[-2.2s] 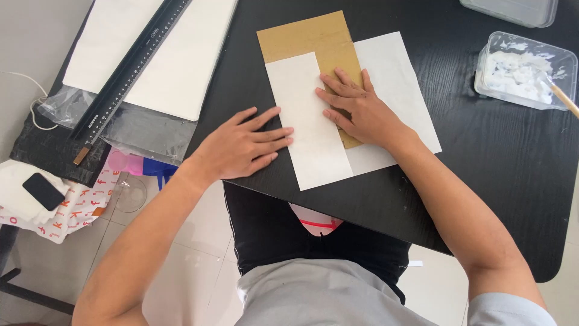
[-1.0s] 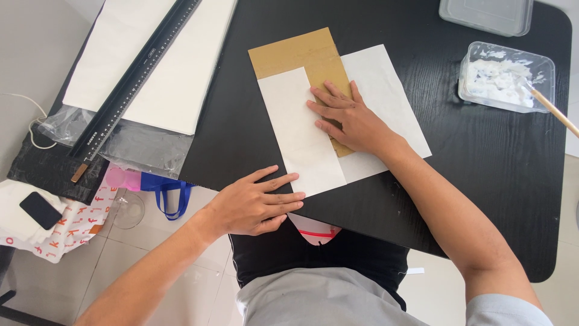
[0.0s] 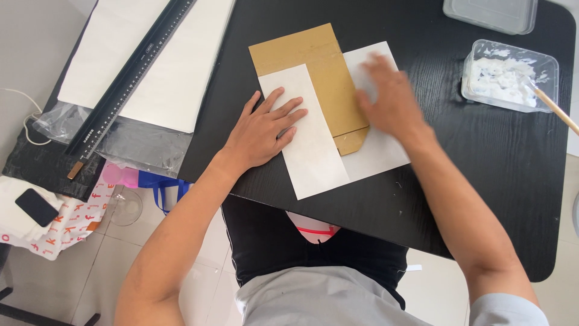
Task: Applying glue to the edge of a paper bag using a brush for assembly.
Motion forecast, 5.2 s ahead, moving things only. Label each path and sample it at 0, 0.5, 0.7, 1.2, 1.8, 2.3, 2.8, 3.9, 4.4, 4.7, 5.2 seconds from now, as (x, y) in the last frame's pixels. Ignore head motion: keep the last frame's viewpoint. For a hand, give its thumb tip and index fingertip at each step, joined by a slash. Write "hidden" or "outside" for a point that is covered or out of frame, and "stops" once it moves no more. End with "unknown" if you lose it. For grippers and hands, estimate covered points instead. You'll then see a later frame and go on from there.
white paper sheet: (342, 120) (344, 118) (347, 118) (322, 126) stops
left hand: (293, 128)/(305, 111) (294, 129)/(305, 112) (293, 128)/(305, 111) (301, 136)/(308, 114) (302, 137)/(307, 113) (303, 138)/(309, 113) (305, 138)/(304, 117) (300, 117)/(306, 107) (302, 118)/(308, 102) (304, 118)/(308, 100) (308, 121)/(314, 101)
right hand: (360, 92)/(364, 63) (383, 94)/(411, 41) (398, 88)/(410, 87) (332, 111)/(346, 120) (321, 106)/(308, 86) (320, 93)/(297, 71) (325, 90)/(321, 72) (336, 90)/(363, 54) (332, 115)/(365, 59) (316, 144)/(333, 93) (339, 121)/(350, 127)

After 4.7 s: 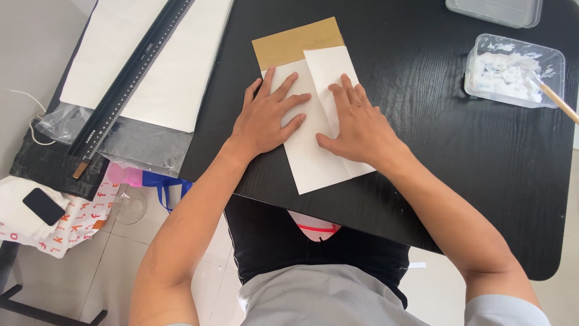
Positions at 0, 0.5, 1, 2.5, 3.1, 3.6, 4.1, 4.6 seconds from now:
right hand: (317, 142)/(333, 90) (339, 118)/(350, 124) (329, 129)/(336, 131) (374, 77)/(369, 62) (356, 84)/(351, 64) (367, 123)/(358, 104) (382, 158)/(370, 145) (389, 176)/(376, 164)

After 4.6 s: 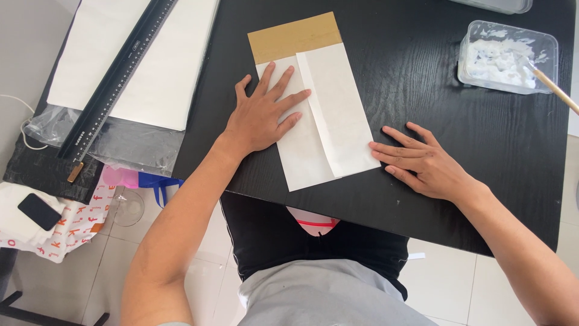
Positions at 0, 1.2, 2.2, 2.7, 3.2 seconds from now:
white paper sheet: (318, 116) (306, 141) (329, 131) stops
brown cardboard template: (295, 38) (267, 70) (298, 92) stops
left hand: (299, 114)/(308, 95) (293, 145)/(295, 121) (291, 145)/(292, 106) (292, 145)/(292, 107) (293, 142)/(288, 118)
right hand: (383, 167)/(371, 156) (376, 182)/(366, 166) unknown

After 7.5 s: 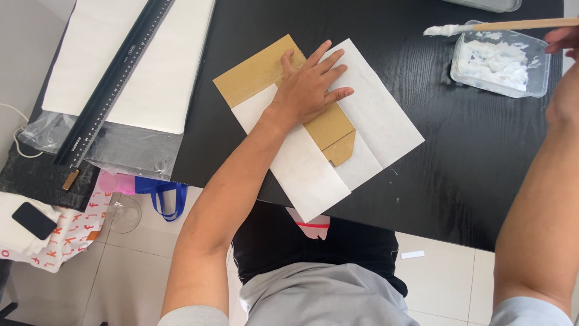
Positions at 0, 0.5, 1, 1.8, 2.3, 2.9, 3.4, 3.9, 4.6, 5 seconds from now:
wooden glue brush: hidden (477, 21) (455, 18) (453, 16) (454, 18) (452, 21) (451, 22) (453, 20) (485, 62) (521, 109)

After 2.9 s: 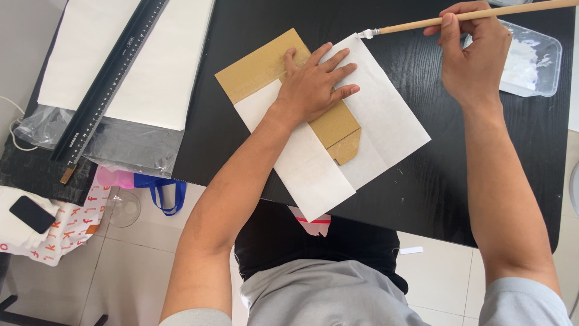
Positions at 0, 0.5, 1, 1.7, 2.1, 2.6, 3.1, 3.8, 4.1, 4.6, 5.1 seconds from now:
wooden glue brush: (469, 16) (468, 18) (470, 15) (500, 61) (534, 109) (532, 109) (533, 107) (523, 110) (521, 109) (512, 98) (499, 71)
right hand: (447, 9)/(441, 17) (453, 8)/(446, 17) (470, 3)/(461, 10) (521, 50)/(513, 54) outside/(567, 94) (576, 93)/(561, 97) (566, 93)/(557, 93) (545, 96)/(541, 97) (531, 95)/(529, 96) (521, 88)/(521, 85) (497, 63)/(491, 62)

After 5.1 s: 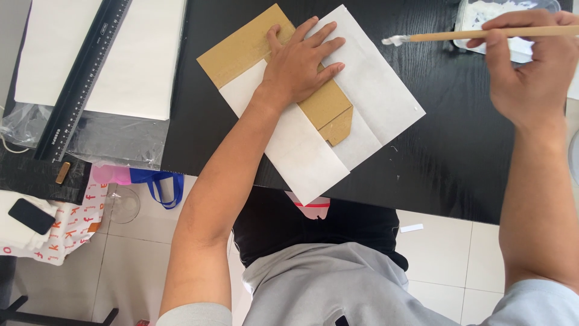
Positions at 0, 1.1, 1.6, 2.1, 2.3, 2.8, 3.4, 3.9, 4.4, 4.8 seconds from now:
wooden glue brush: (493, 34) (461, 31) (457, 34) (465, 44) (469, 51) (476, 63) (482, 73) (489, 89) (500, 109) (508, 124)
right hand: (491, 25)/(485, 25) (428, 22)/(429, 23) (425, 26)/(425, 25) (433, 34)/(433, 34) (437, 41)/(435, 41) (448, 55)/(445, 56) (457, 65)/(459, 65) (467, 82)/(467, 83) (479, 104)/(480, 100) (489, 120)/(490, 113)

